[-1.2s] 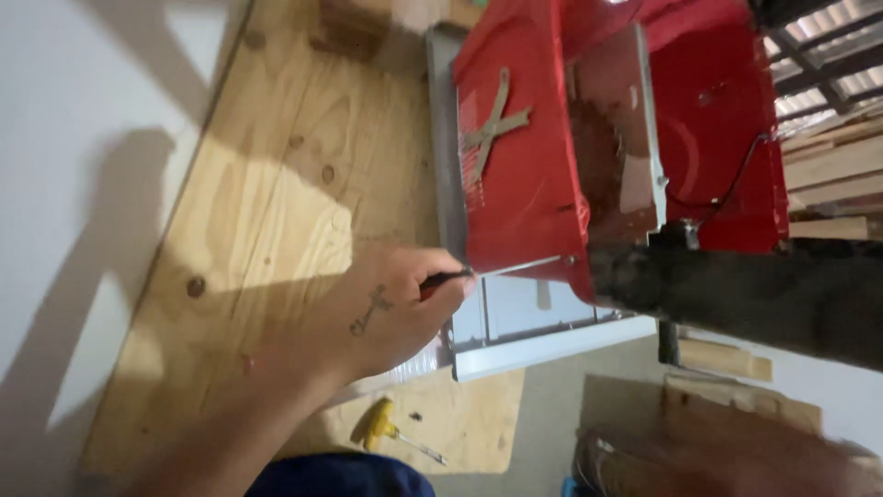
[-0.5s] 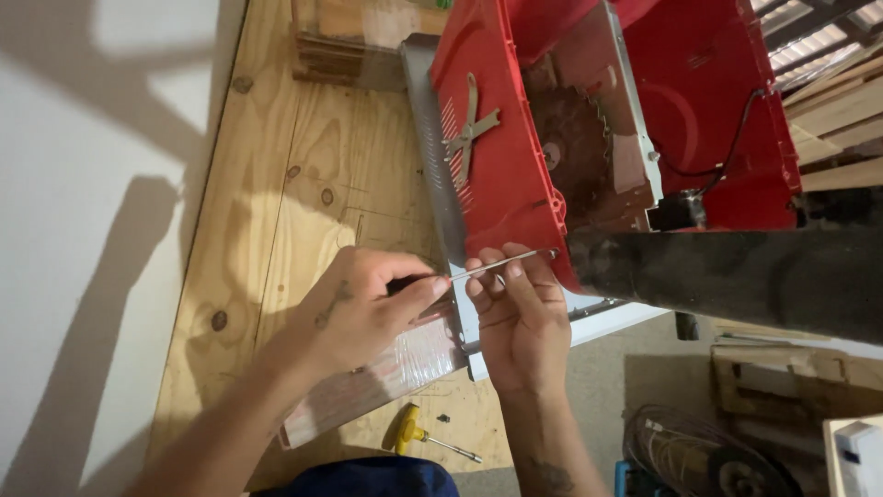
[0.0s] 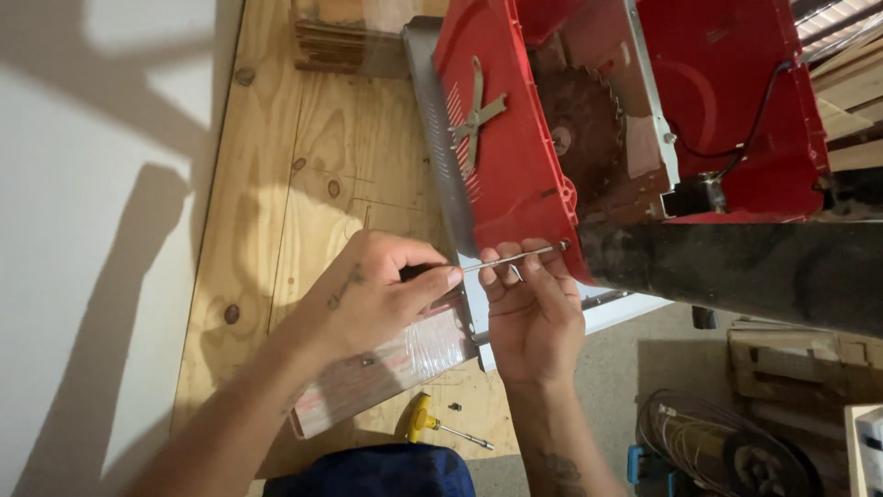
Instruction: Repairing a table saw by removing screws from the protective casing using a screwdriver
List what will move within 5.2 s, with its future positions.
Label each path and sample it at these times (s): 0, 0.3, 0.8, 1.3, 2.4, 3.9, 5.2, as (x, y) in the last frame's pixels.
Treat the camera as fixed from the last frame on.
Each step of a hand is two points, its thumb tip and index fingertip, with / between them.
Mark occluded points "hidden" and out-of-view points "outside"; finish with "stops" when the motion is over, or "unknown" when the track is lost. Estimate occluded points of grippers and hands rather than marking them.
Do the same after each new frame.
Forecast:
black and red handled screwdriver: (472, 268) (478, 259) (478, 261) (477, 262) (492, 274) hidden (499, 397)
left hand: (451, 285)/(440, 312) (454, 273)/(472, 257) (467, 290)/(479, 265) (488, 295)/(471, 237) (485, 282)/(484, 319) (566, 289)/(564, 262) (607, 315)/(585, 352)
right hand: (534, 262)/(527, 243) (538, 256)/(527, 241) (549, 252)/(534, 240) (541, 254)/(534, 233) (547, 261)/(543, 245) (489, 335)/(484, 315) (543, 380)/(555, 387)

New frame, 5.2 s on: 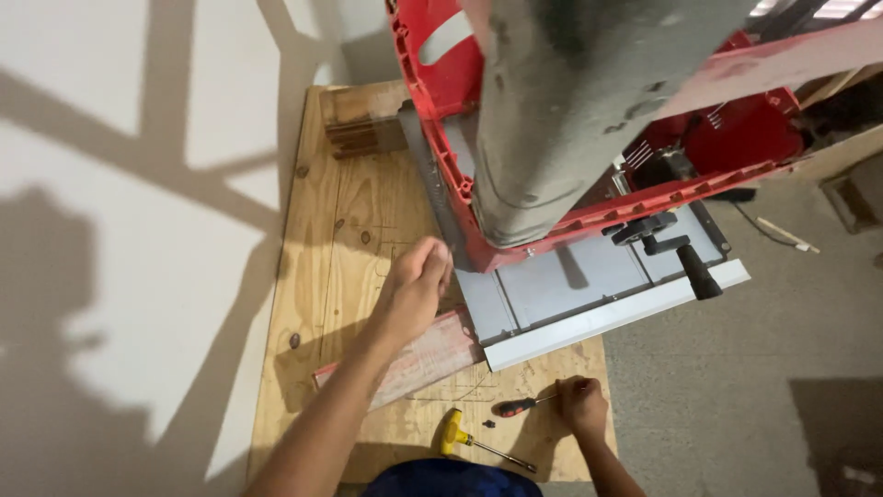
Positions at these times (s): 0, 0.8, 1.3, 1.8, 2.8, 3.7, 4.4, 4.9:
small metal screw: hidden (515, 375) (566, 344) (603, 448) outside hidden hidden hidden
left hand: (445, 245)/(444, 279) (518, 378)/(523, 393) (563, 359)/(570, 343) (603, 449)/(608, 446) outside unknown
right hand: (560, 377)/(581, 387) (524, 389)/(521, 376) (562, 357)/(557, 345) (591, 458)/(611, 426) outside unknown

